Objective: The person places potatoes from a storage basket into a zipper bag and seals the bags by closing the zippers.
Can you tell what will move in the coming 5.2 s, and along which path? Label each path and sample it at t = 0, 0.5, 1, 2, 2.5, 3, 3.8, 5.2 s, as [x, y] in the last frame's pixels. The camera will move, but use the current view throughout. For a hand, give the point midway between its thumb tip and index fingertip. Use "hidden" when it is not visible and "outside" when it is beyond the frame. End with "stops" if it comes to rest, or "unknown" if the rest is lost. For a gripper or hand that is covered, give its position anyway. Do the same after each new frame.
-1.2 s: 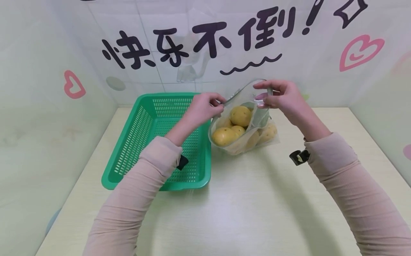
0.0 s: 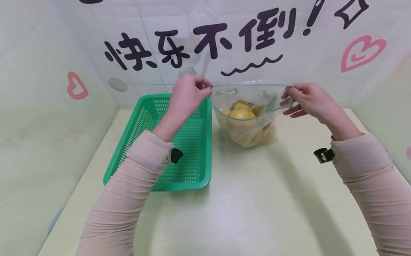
clear zipper bag of potatoes: [248, 115] [249, 109] [247, 103] [249, 109] [249, 110] stops
left hand: [205, 88] [206, 84] [204, 74] [204, 70] [206, 68] [205, 69] [206, 71] [209, 71]
right hand: [276, 95] [286, 80] [294, 74] [305, 63] [300, 63] [260, 51] [212, 68] [216, 74]

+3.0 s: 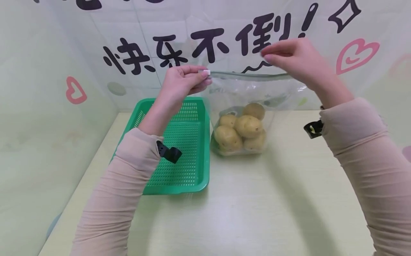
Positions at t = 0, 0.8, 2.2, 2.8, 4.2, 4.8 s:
right hand: [256, 55] [210, 72] [213, 78] [213, 80] [228, 83] [235, 83]

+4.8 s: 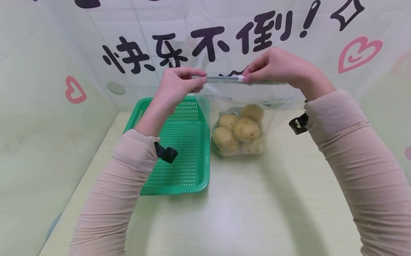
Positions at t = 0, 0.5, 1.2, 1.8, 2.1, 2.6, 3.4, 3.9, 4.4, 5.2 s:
right hand: [235, 82] [241, 81] [249, 80] [255, 79] [262, 78] [270, 77] [281, 77] [289, 77] [298, 76] [298, 75]

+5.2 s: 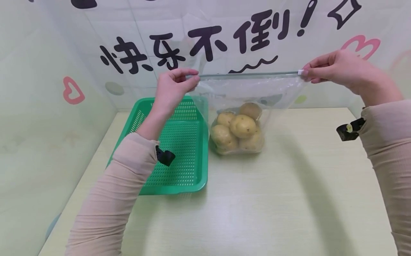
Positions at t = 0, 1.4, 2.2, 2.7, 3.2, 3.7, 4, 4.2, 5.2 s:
clear zipper bag of potatoes: [242, 113] [245, 124] [249, 128] [249, 132] [253, 131] [261, 130] [264, 129] [267, 128] [269, 128]
left hand: [193, 76] [201, 99] [214, 115] [219, 119] [227, 117] [237, 116] [240, 115] [244, 115] [248, 120]
right hand: [296, 74] [289, 92] [274, 101] [259, 118] [262, 120] [273, 118] [278, 116] [279, 115] [283, 117]

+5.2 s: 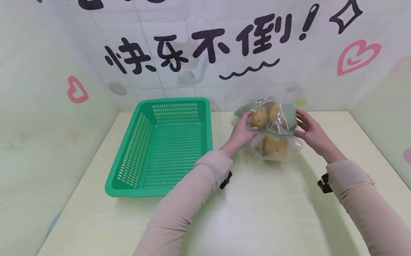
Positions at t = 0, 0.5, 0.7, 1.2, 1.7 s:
right hand: [284, 120] [285, 122] [286, 124] [291, 124] [297, 117]

